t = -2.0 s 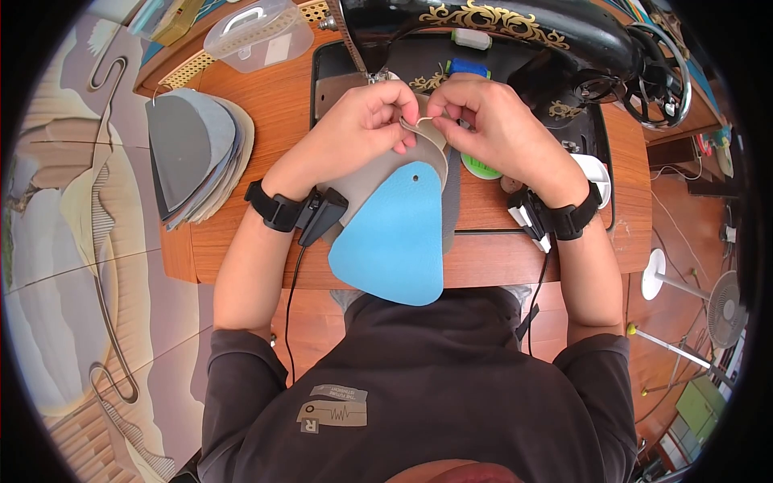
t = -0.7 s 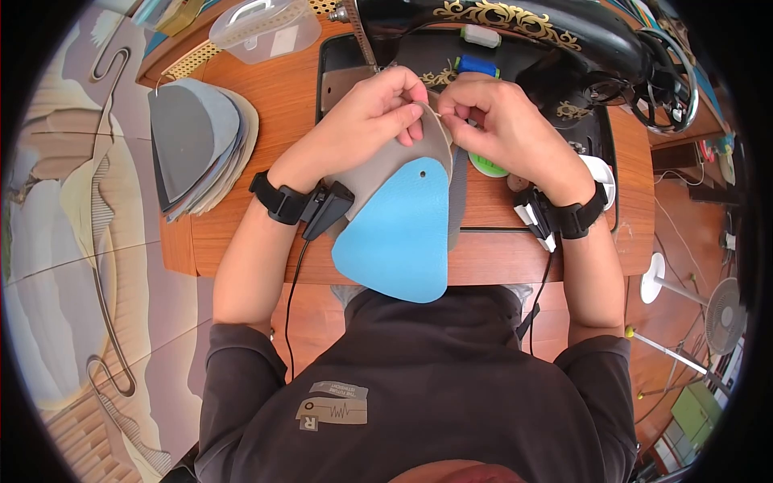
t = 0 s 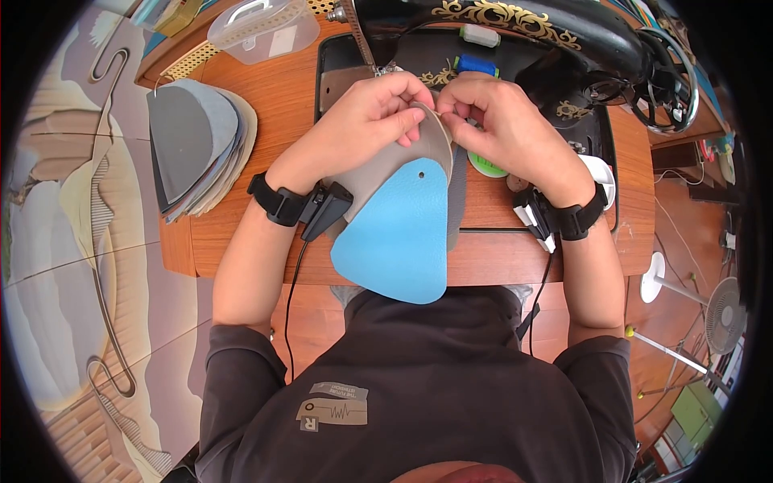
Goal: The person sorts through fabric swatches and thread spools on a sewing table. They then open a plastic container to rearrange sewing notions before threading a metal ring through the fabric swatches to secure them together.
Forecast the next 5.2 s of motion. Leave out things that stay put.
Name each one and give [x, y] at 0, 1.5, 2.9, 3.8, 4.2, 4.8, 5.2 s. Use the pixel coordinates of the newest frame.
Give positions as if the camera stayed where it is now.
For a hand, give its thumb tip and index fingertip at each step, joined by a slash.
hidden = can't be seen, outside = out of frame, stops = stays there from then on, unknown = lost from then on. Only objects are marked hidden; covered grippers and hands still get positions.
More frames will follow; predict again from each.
left hand: [421, 114]/[429, 111] [412, 123]/[421, 116] [416, 130]/[411, 127] [411, 129]/[405, 128] [408, 121]/[406, 121] [412, 111]/[406, 108] [408, 108]/[407, 104]
right hand: [453, 123]/[451, 112] [452, 123]/[452, 114] [456, 105]/[450, 102] [449, 110]/[455, 94] [444, 103]/[453, 98] [440, 119]/[465, 105] [447, 131]/[455, 116]

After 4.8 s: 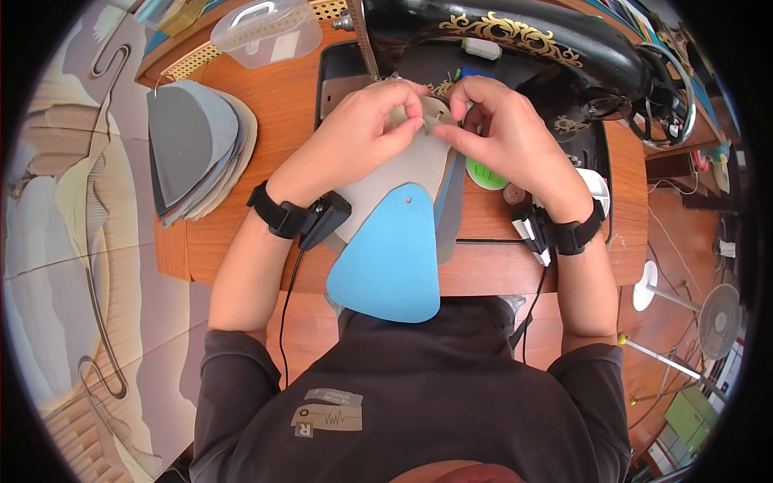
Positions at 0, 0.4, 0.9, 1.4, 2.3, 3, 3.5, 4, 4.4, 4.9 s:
light blue fabric swatch: [388, 257] [388, 257] [388, 257] [389, 275] [406, 199] [413, 193] stops
bunch of grey and beige fabric swatches: [393, 175] [388, 177] [386, 183] [375, 194] [344, 194] [349, 191] [353, 195] stops
right hand: [441, 132]/[466, 119] [448, 144]/[455, 129] [453, 122]/[460, 111] [420, 233]/[411, 214] [428, 128]/[431, 114] [425, 123]/[430, 111] [439, 133]/[436, 117] [435, 133]/[432, 116] [436, 130]/[432, 115] [436, 129]/[437, 118]

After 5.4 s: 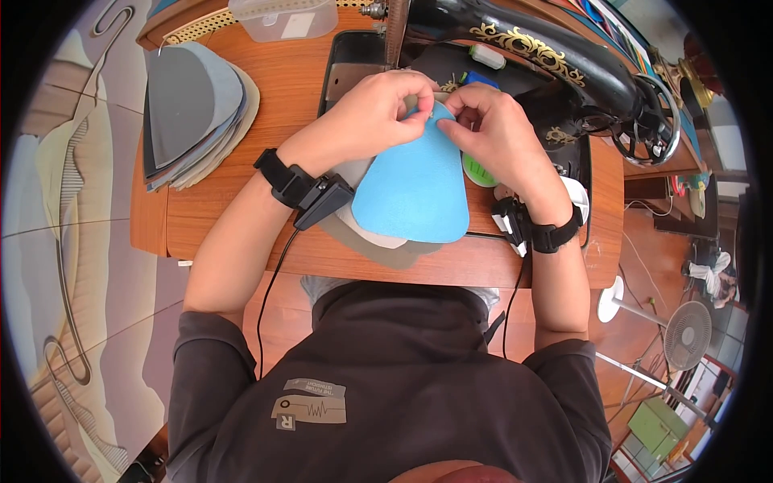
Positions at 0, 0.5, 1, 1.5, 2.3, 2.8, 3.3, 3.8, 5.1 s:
light blue fabric swatch: [414, 181] [419, 184] [424, 177] [423, 182] [430, 189] [432, 189] [429, 185] [440, 202] [421, 155]
bunch of grey and beige fabric swatches: [355, 184] [355, 188] [358, 185] [355, 184] [363, 182] [363, 179] [361, 175] [471, 186] [465, 167]
thin beige cord: hidden [437, 120] [438, 111] [434, 112] [426, 120] [425, 119] [461, 95] [497, 106] [468, 75]
left hand: [417, 121]/[417, 118] [415, 122]/[415, 119] [417, 119]/[416, 115] [421, 110]/[423, 106] [412, 122]/[415, 115] [412, 121]/[415, 110] [411, 103]/[411, 91] [372, 97]/[360, 89] [460, 52]/[469, 34]
right hand: [446, 126]/[452, 115] [449, 133]/[470, 132] [443, 124]/[459, 98] [468, 99]/[447, 78] [467, 104]/[458, 87] [464, 97]/[445, 82] [473, 94]/[474, 91] [554, 87]/[533, 94] [461, 67]/[452, 66]

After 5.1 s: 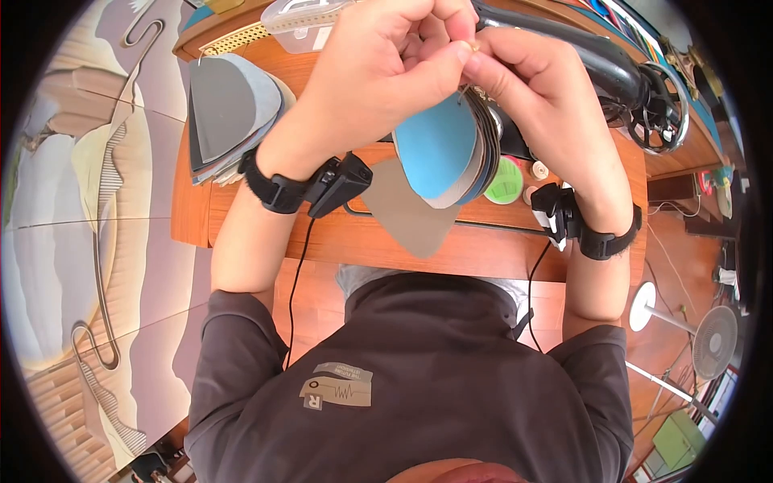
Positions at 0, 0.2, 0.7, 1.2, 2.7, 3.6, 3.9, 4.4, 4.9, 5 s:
light blue fabric swatch: [432, 142] [435, 148] [423, 173] [414, 172] [347, 176] [346, 184] stops
bunch of grey and beige fabric swatches: [471, 151] [470, 155] [469, 176] [449, 159] [367, 168] [369, 180] stops
taupe brown fabric swatch: [408, 211] [408, 211] [408, 211] [408, 211] [408, 211] [435, 169] [440, 144] stops
thin beige cord: [466, 72] [476, 75] [475, 71] [428, 97] [436, 71] [442, 97] [435, 88] stops
left hand: [454, 53]/[460, 37] [460, 73]/[482, 67] [436, 137]/[464, 108] [413, 122]/[444, 76] [421, 88]/[430, 97] [433, 110]/[431, 120] [427, 101]/[420, 115] [425, 106]/[417, 120] [426, 107]/[418, 121] unknown
right hand: [460, 66]/[456, 67] [471, 48]/[469, 67] [495, 25]/[480, 59] [424, 67]/[419, 88] [480, 154]/[479, 130] [450, 121]/[454, 111] [455, 96]/[449, 91] [458, 90]/[443, 87] stops

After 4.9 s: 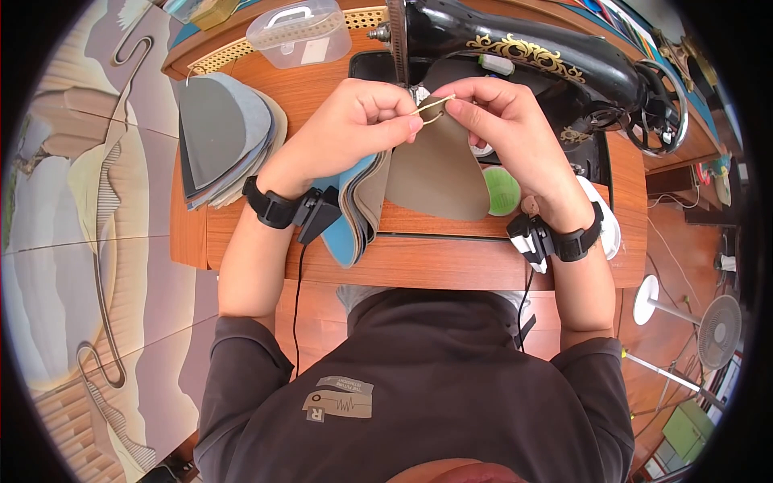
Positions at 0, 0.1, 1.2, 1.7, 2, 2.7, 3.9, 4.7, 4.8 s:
bunch of grey and beige fabric swatches: [365, 202] [365, 202] [369, 204] [373, 202] [374, 204] [374, 202] [376, 206] [379, 211] [380, 211]
taupe brown fabric swatch: [436, 171] [435, 171] [427, 184] [424, 180] [415, 177] [403, 173] [399, 177] stops
thin beige cord: [431, 105] [431, 106] [435, 117] [431, 119] [438, 120] [433, 109] [437, 117] stops
right hand: [449, 103]/[433, 99] [448, 105]/[433, 101] [442, 124]/[429, 118] [449, 143]/[448, 119] [455, 117]/[445, 112] [452, 106]/[435, 106] [445, 109]/[430, 115] [441, 114]/[426, 118] [439, 115]/[425, 123]

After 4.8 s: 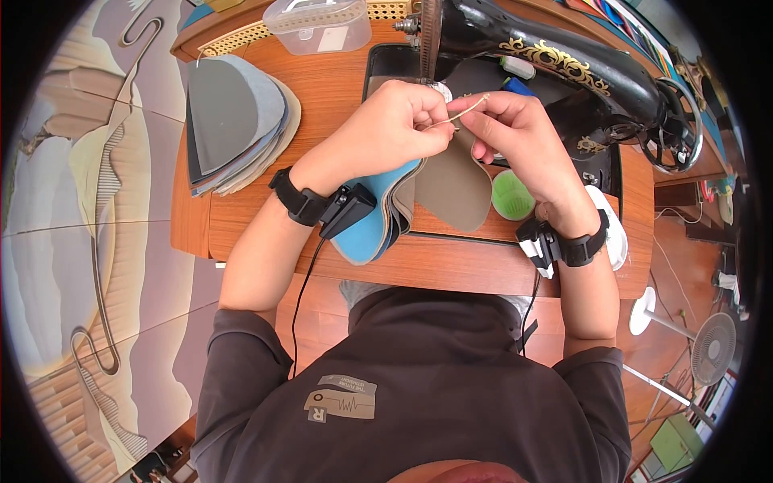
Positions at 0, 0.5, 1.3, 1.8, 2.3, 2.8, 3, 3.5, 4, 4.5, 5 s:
light blue fabric swatch: [362, 220] [377, 196] [405, 187] [463, 174] [467, 175] [460, 173] [447, 175] [432, 178] [430, 202] [413, 142] [421, 153]
bunch of grey and beige fabric swatches: [396, 208] [405, 184] [433, 194] [508, 189] [493, 174] [489, 175] [471, 176] [453, 175] [439, 171] [429, 170] [440, 163]
taupe brown fabric swatch: [454, 181] [448, 181] [463, 163] [526, 194] [512, 185] [507, 184] [486, 178] [472, 178] [459, 172] [450, 174] [456, 165]
thin beige cord: [461, 115] [448, 81] [408, 3] [537, 44] [516, 64] [490, 38] [500, 38] [460, 87] [475, 105] [440, 73] [449, 69]
left hand: [444, 135]/[441, 139] [442, 84]/[440, 107] [393, 22]/[434, 86] [535, 21]/[494, 83] [516, 85]/[495, 122] [500, 70]/[474, 106] [496, 56]/[472, 103] [457, 74]/[439, 103] [431, 86]/[442, 90] [416, 79]/[418, 64] [434, 69]/[433, 60]
right hand: [465, 115]/[449, 121] [473, 110]/[458, 93] [548, 104]/[550, 104] [576, 45]/[577, 27] [542, 59]/[543, 51] [513, 47]/[500, 25] [514, 45]/[498, 36] [485, 127]/[487, 109] [465, 76]/[462, 66] [435, 88]/[451, 72] [458, 85]/[477, 79]

